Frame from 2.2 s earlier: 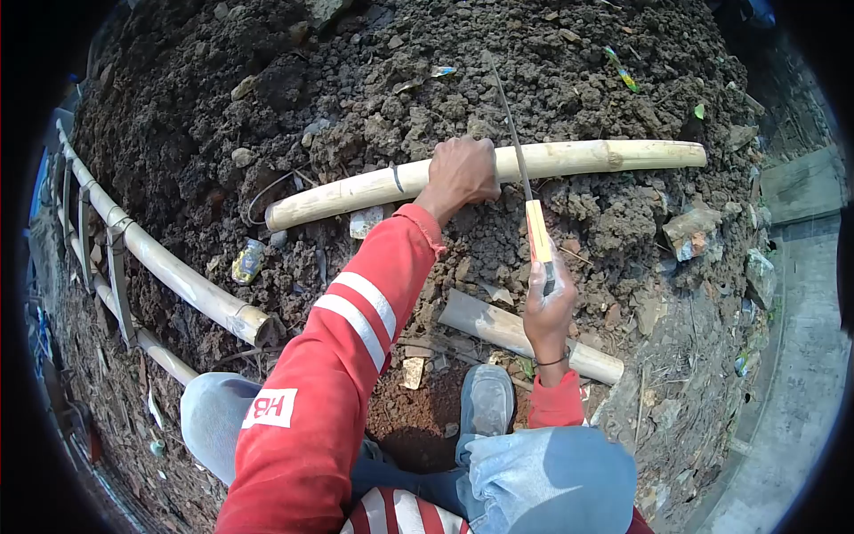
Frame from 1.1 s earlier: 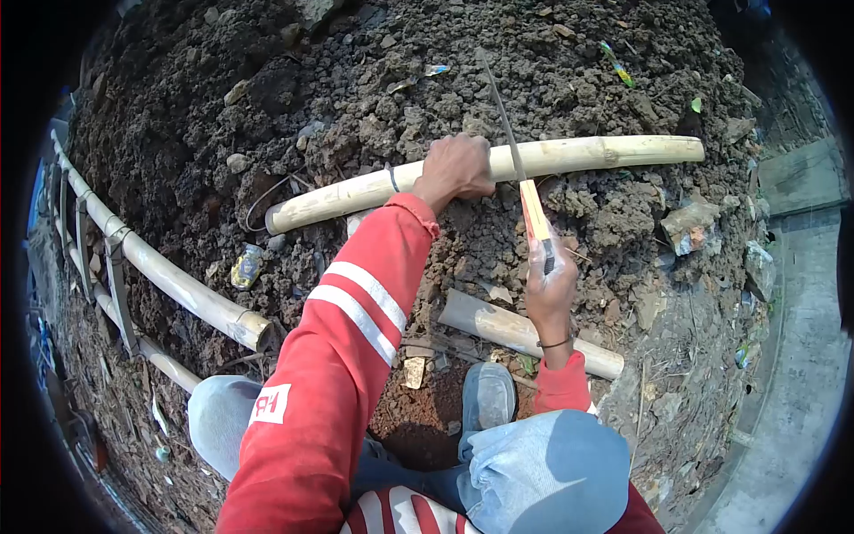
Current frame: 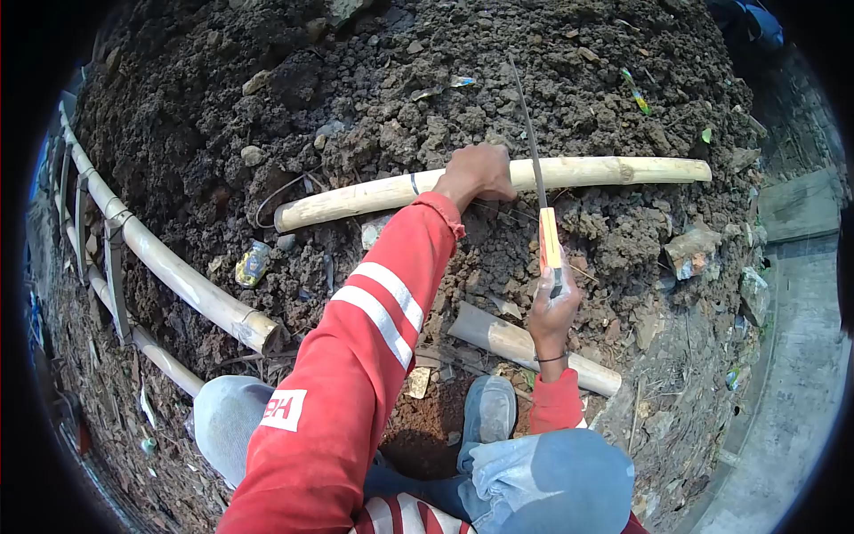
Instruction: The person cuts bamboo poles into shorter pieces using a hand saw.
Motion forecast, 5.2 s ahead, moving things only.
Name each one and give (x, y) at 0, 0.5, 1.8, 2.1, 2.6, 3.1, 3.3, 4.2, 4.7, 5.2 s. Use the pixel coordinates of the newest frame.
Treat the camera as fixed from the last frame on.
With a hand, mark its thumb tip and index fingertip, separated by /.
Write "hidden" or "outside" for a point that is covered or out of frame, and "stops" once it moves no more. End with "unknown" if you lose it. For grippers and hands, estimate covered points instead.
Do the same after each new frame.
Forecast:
hand saw with yellow handle: (544, 204) (552, 219) (558, 286) (548, 203) (547, 205) (546, 196) (561, 295) (563, 278) (544, 191) (540, 201)
left hand: (499, 192)/(491, 176) (497, 176)/(494, 167) (496, 177)/(492, 169) (494, 178)/(490, 167) (492, 176)/(490, 167) (494, 181)/(492, 172) (493, 180)/(492, 169) (496, 176)/(498, 163) stops
right hand: (545, 264)/(554, 242) (557, 288)/(560, 265) (560, 333)/(566, 306) (555, 273)/(562, 250) (552, 278)/(562, 254) (550, 258)/(557, 235) (559, 344)/(569, 316) (566, 335)/(576, 307) (553, 263)/(557, 243) (547, 262)/(555, 240)

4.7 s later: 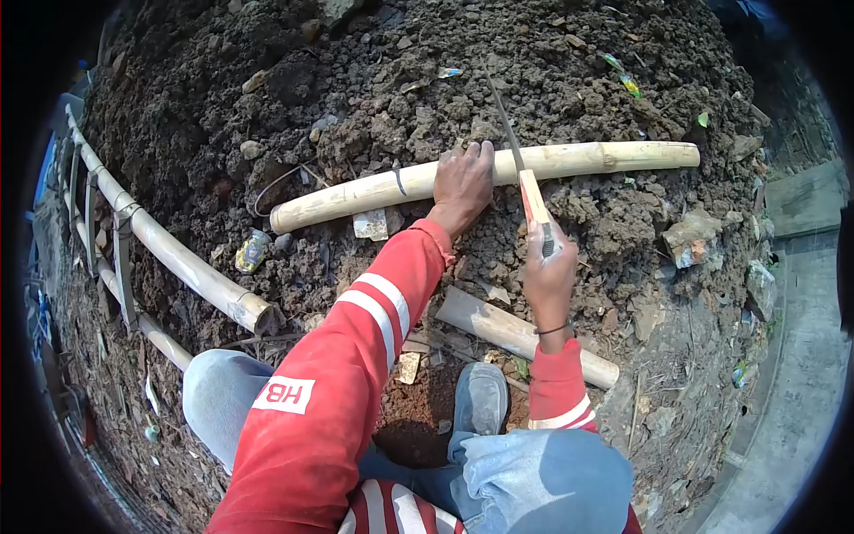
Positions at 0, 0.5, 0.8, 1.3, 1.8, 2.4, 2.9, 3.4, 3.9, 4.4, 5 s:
hand saw with yellow handle: (524, 172) (521, 182) (532, 185) (530, 199) (528, 196) (522, 163) (523, 170) (523, 179) (530, 194) (533, 241) (541, 274)
left hand: (483, 164)/(485, 152) (485, 167)/(483, 152) (498, 189)/(479, 152) (516, 152)/(484, 158) stops
right hand: (535, 243)/(541, 225) (529, 243)/(538, 222) (545, 241)/(541, 229) (535, 257)/(547, 232) (531, 253)/(543, 228) (525, 229)/(537, 207) (522, 238)/(538, 213) (519, 244)/(538, 216) (532, 263)/(542, 241) (535, 300)/(544, 276) (537, 311)/(547, 287)

